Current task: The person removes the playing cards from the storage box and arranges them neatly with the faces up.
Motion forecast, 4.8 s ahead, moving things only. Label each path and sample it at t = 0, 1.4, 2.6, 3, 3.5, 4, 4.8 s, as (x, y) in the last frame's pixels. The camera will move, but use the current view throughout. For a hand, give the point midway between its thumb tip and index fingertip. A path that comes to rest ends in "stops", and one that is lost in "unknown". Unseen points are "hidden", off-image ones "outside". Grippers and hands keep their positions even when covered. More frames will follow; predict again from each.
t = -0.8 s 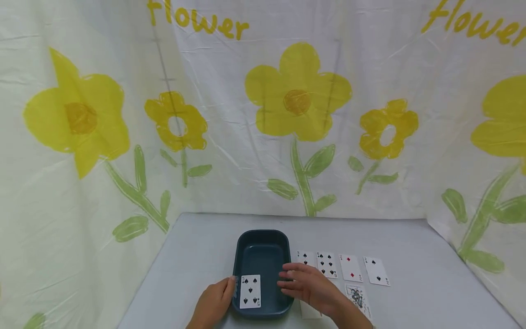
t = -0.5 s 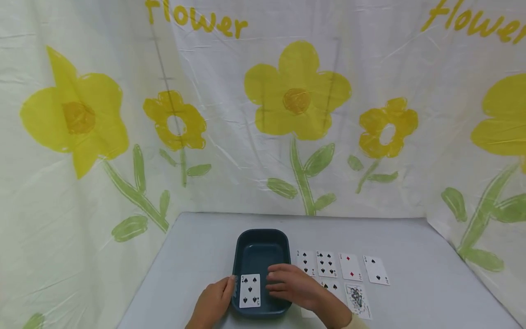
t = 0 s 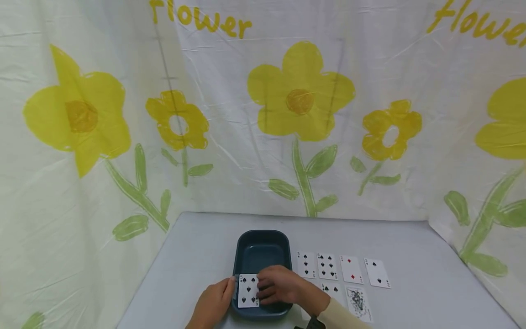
five of spades playing card: (249, 291) (239, 287) (236, 287) (236, 286) (237, 286) (242, 285) (252, 276)
right hand: (256, 278) (246, 278) (238, 279) (240, 278) (242, 278) (247, 277) (254, 267)

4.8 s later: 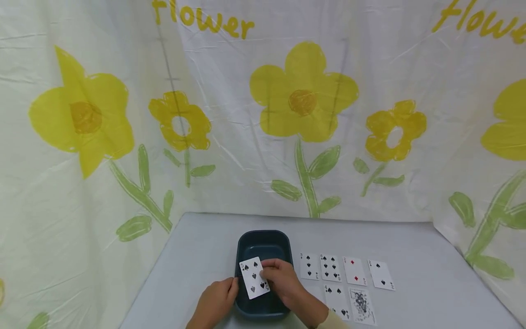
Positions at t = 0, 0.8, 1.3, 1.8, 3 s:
five of spades playing card: (255, 277) (296, 275) (336, 282) (373, 295) (392, 311)
right hand: (257, 268) (300, 266) (340, 275) (377, 288) (399, 306)

